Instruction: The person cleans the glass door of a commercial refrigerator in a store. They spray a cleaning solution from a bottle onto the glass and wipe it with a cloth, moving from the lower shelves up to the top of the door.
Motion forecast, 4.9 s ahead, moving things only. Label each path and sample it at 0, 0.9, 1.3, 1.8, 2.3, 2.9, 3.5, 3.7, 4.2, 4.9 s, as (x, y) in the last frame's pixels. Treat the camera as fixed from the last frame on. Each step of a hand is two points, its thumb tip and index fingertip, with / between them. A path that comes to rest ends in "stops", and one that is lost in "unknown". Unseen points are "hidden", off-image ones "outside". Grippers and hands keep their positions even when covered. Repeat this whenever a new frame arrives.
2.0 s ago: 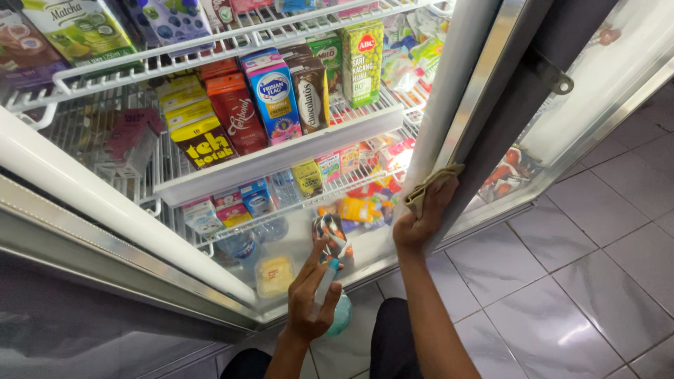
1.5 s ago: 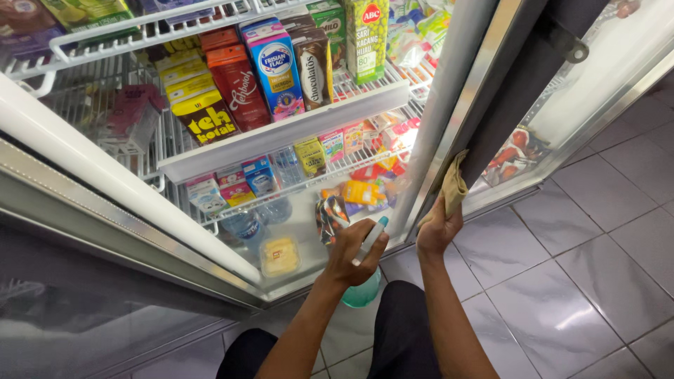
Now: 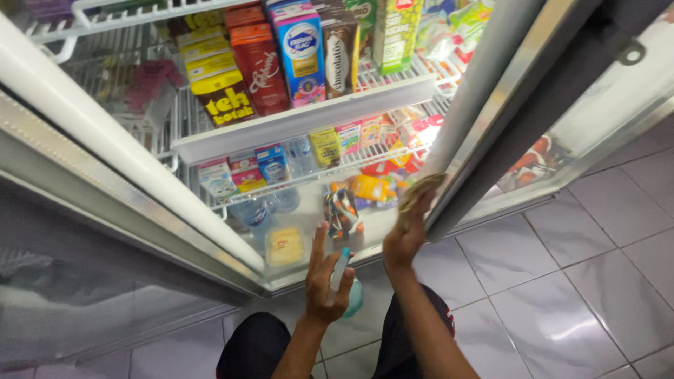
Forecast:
green spray bottle: (350, 292) (282, 319) (241, 327) (249, 332) (300, 299) (331, 284) (348, 286) (349, 299) (268, 324) (371, 308)
tan cleaning cloth: (421, 192) (300, 230) (281, 257) (265, 253) (382, 221) (410, 207) (413, 208) (421, 214) (276, 264) (444, 245)
left hand: (349, 266)/(348, 253) (265, 306)/(270, 289) (225, 310)/(231, 297) (238, 311)/(242, 298) (311, 285)/(306, 269) (339, 273)/(334, 259) (355, 274)/(351, 261) (351, 278)/(349, 266) (257, 312)/(257, 295) (370, 290)/(367, 266)
right hand: (403, 211)/(415, 187) (294, 250)/(278, 228) (285, 264)/(253, 262) (264, 264)/(231, 261) (371, 231)/(364, 219) (396, 224)/(410, 197) (409, 228)/(416, 201) (405, 229)/(423, 207) (275, 278)/(258, 264) (449, 266)/(442, 241)

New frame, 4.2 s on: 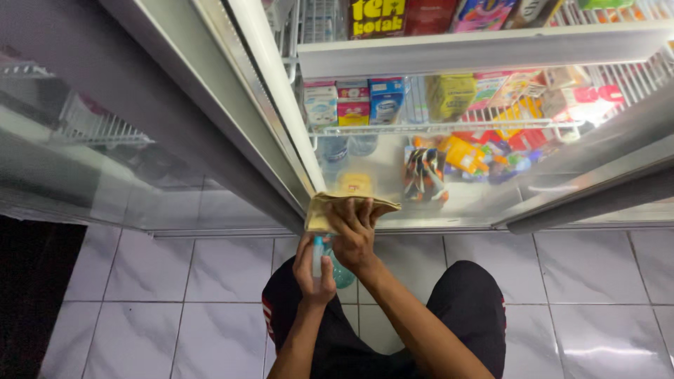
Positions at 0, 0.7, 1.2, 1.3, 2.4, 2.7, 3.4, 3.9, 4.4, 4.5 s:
green spray bottle: (333, 267) (455, 291) hidden hidden hidden hidden hidden hidden hidden hidden
tan cleaning cloth: (350, 211) (543, 241) hidden hidden hidden hidden hidden hidden hidden hidden
left hand: (326, 254)/(325, 236) (461, 273)/(459, 244) unknown
right hand: (344, 223)/(332, 205) (543, 266)/(542, 236) unknown

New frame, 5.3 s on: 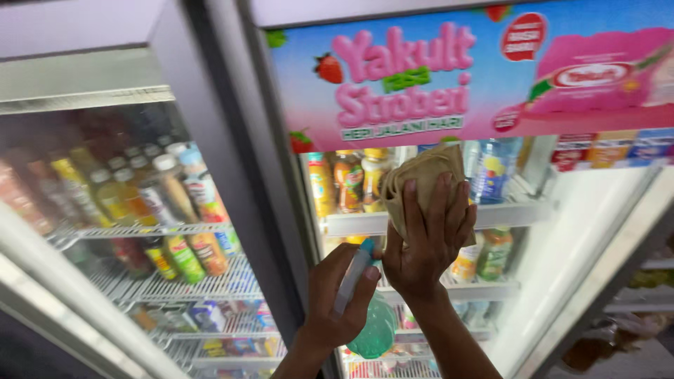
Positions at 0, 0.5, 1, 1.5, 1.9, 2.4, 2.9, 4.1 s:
green spray bottle: (370, 316) (287, 344) (299, 345) (334, 340) (303, 351) (297, 353) (384, 365) (361, 376)
tan cleaning cloth: (425, 189) (329, 247) (315, 177) (489, 180) (346, 228) (347, 203) (435, 228) (366, 251)
left hand: (372, 267)/(375, 255) (281, 302)/(291, 285) (318, 299)/(323, 281) (343, 302)/(344, 280) (306, 310)/(314, 294) (304, 315)/(312, 299) (402, 337)/(401, 316) (347, 355)/(347, 334)
right hand: (395, 218)/(411, 182) (328, 266)/(314, 245) (319, 202)/(301, 173) (449, 206)/(470, 172) (339, 252)/(319, 230) (341, 230)/(331, 205) (436, 251)/(423, 228) (361, 275)/(349, 250)

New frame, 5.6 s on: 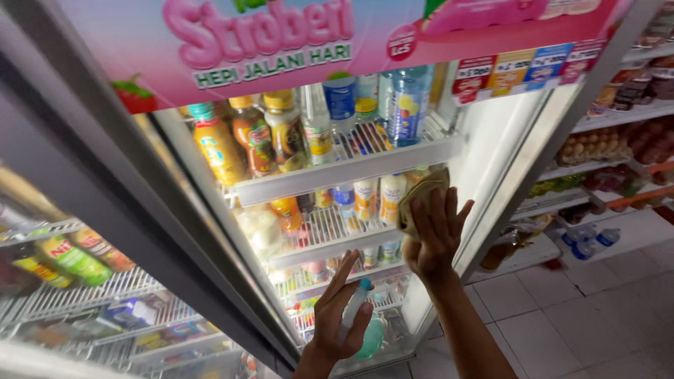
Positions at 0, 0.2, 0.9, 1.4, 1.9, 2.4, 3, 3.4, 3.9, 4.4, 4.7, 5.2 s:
green spray bottle: (365, 328) (403, 320) (425, 313) (297, 344) (284, 359) (271, 368) (330, 338) (381, 330) (426, 319) (423, 325) (341, 349) (289, 371)
tan cleaning cloth: (424, 200) (505, 190) (506, 208) (313, 244) (321, 266) (272, 242) (415, 220) (442, 219) (446, 231) (476, 230) (365, 246) (338, 283)
left hand: (366, 301)/(366, 285) (403, 293)/(400, 275) (426, 268)/(423, 272) (272, 337)/(273, 312) (263, 333)/(268, 313) (256, 337)/(264, 319) (323, 317)/(326, 296) (372, 310)/(373, 292) (418, 299)/(417, 282) (415, 304)/(413, 291) (327, 337)/(325, 319) (276, 349)/(277, 333)
right hand: (417, 222)/(416, 198) (480, 210)/(495, 185) (480, 225)/(509, 200) (294, 270)/(292, 242) (321, 275)/(302, 265) (261, 261)/(245, 246) (386, 245)/(390, 222) (432, 239)/(425, 221) (443, 247)/(438, 229) (457, 241)/(470, 222) (354, 266)/(351, 243) (339, 291)/(321, 282)

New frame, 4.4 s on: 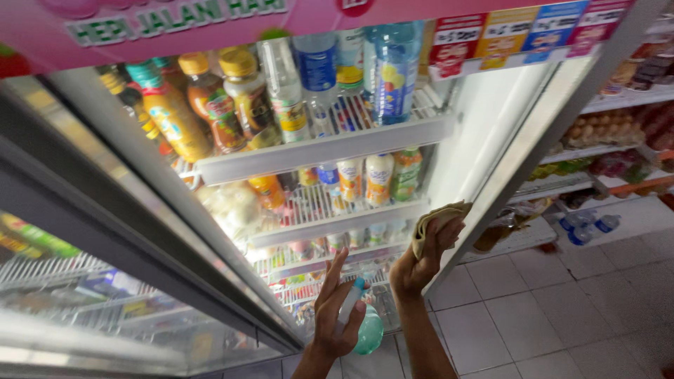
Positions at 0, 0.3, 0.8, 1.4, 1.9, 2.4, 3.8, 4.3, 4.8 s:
green spray bottle: (365, 323) (273, 342) (217, 360) outside (225, 375) (312, 351) (338, 337) (234, 362) (237, 369)
tan cleaning cloth: (439, 224) (315, 233) (288, 269) (252, 278) (255, 264) (433, 239) (375, 257) (275, 290) (272, 268)
left hand: (359, 300)/(362, 285) (257, 329)/(263, 307) (205, 336)/(212, 318) (200, 349)/(209, 334) (227, 351)/(237, 333) (319, 325)/(322, 307) (337, 316)/(336, 299) (220, 347)/(226, 326) (223, 346)/(235, 330)
right hand: (418, 234)/(434, 215) (301, 253)/(298, 229) (289, 277)/(269, 266) (248, 286)/(233, 274) (248, 276)/(236, 263) (414, 252)/(431, 233) (364, 275)/(362, 252) (274, 298)/(247, 292) (270, 286)/(249, 273)

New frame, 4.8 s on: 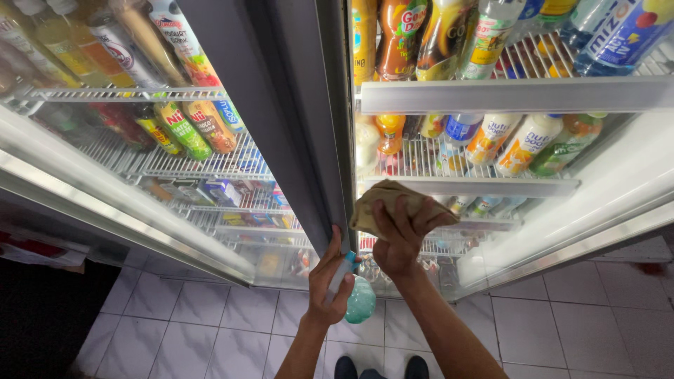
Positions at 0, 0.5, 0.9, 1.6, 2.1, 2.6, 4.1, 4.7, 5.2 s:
green spray bottle: (357, 295) (361, 296) (372, 294) (543, 294) (518, 309) (558, 316) (375, 308) (356, 294) (352, 304)
tan cleaning cloth: (400, 208) (414, 230) (398, 225) (580, 231) (561, 242) (594, 255) (411, 250) (394, 214) (431, 244)
left hand: (349, 271)/(356, 259) (352, 273)/(359, 259) (370, 282)/(373, 264) (569, 290)/(569, 272) (528, 288)/(521, 275) (566, 292)/(560, 277) (354, 275)/(351, 252) (338, 264)/(342, 242) (346, 275)/(357, 266)
right hand: (393, 226)/(377, 208) (405, 241)/(389, 223) (371, 239)/(366, 224) (565, 244)/(574, 231) (545, 254)/(551, 235) (579, 266)/(594, 245) (407, 255)/(392, 246) (381, 225)/(368, 211) (420, 252)/(412, 240)

